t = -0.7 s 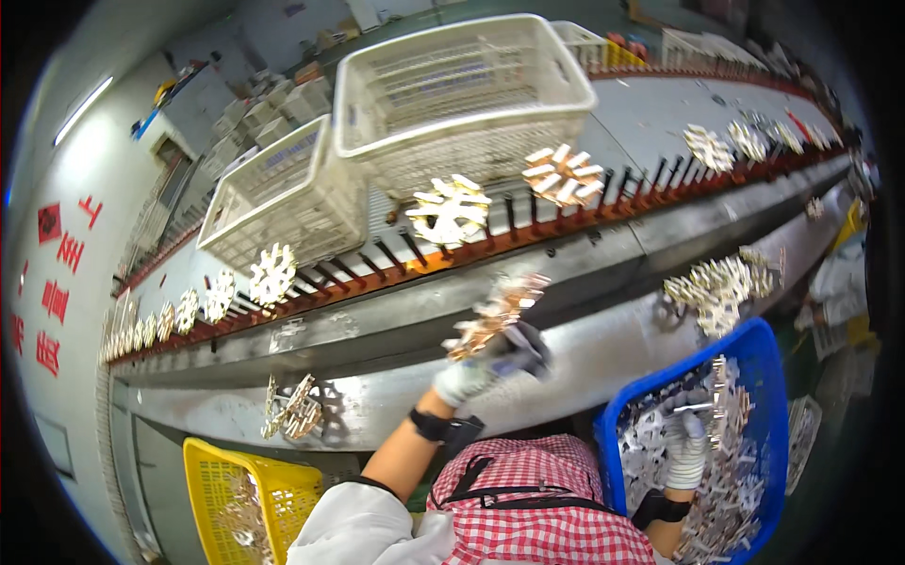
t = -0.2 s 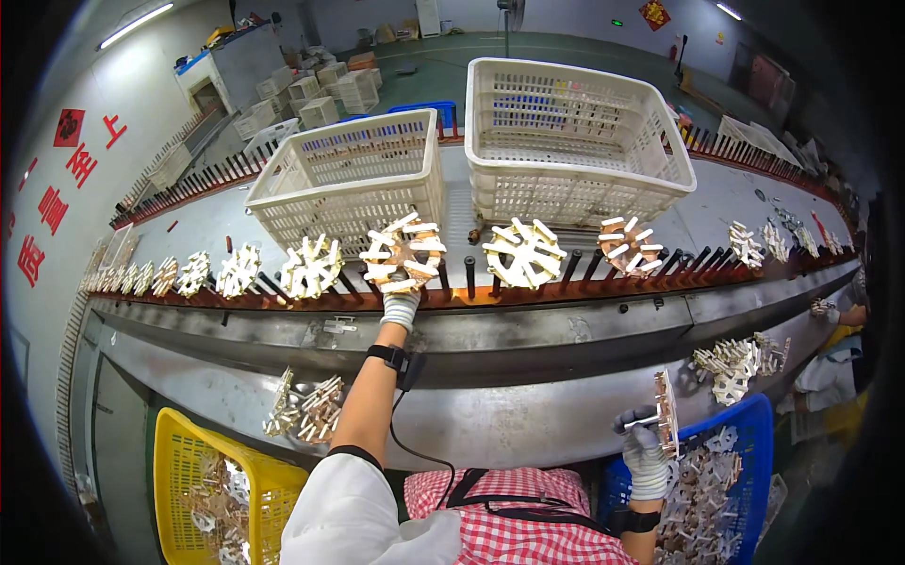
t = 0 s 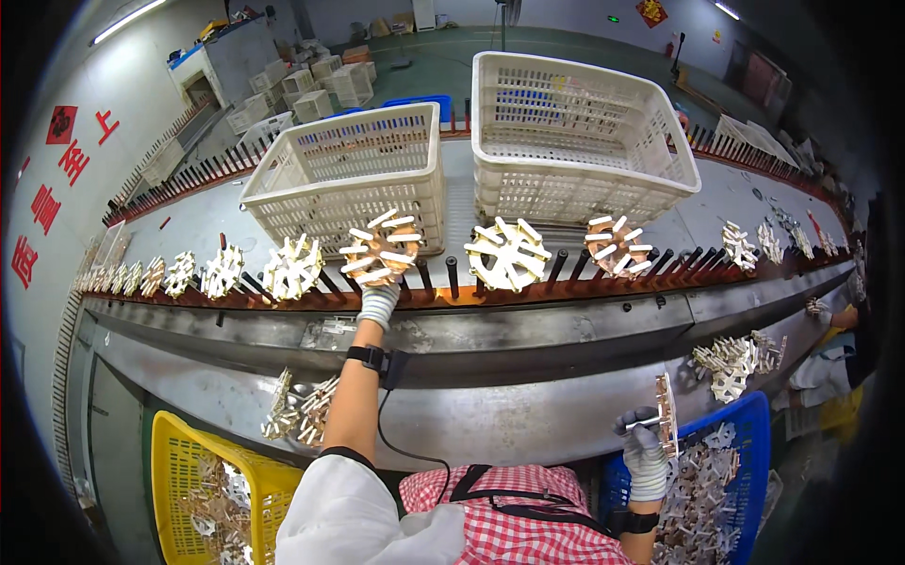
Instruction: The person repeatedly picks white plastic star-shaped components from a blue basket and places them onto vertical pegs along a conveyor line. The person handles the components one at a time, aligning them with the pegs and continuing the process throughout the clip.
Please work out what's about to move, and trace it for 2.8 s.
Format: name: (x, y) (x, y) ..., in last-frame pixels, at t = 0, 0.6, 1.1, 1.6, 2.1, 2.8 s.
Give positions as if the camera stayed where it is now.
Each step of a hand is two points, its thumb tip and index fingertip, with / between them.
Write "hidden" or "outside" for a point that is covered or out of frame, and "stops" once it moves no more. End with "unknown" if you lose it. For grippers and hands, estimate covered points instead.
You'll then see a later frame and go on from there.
white and copper star-shaped component: (382, 247) (335, 262) (303, 256) (297, 252) (297, 252) hidden
white star-shaped component: (667, 414) (660, 350) (685, 317) (591, 251) (551, 255) (664, 265)
left hand: (400, 273)/(392, 261) (355, 292)/(350, 280) (286, 277)/(275, 269) (278, 302)/(257, 299) (386, 363)/(374, 345) (680, 420)/(677, 423)
right hand: (639, 429)/(643, 413) (638, 357)/(634, 346) (665, 324)/(662, 309) (577, 273)/(580, 260) (531, 271)/(532, 259) (712, 494)/(704, 497)

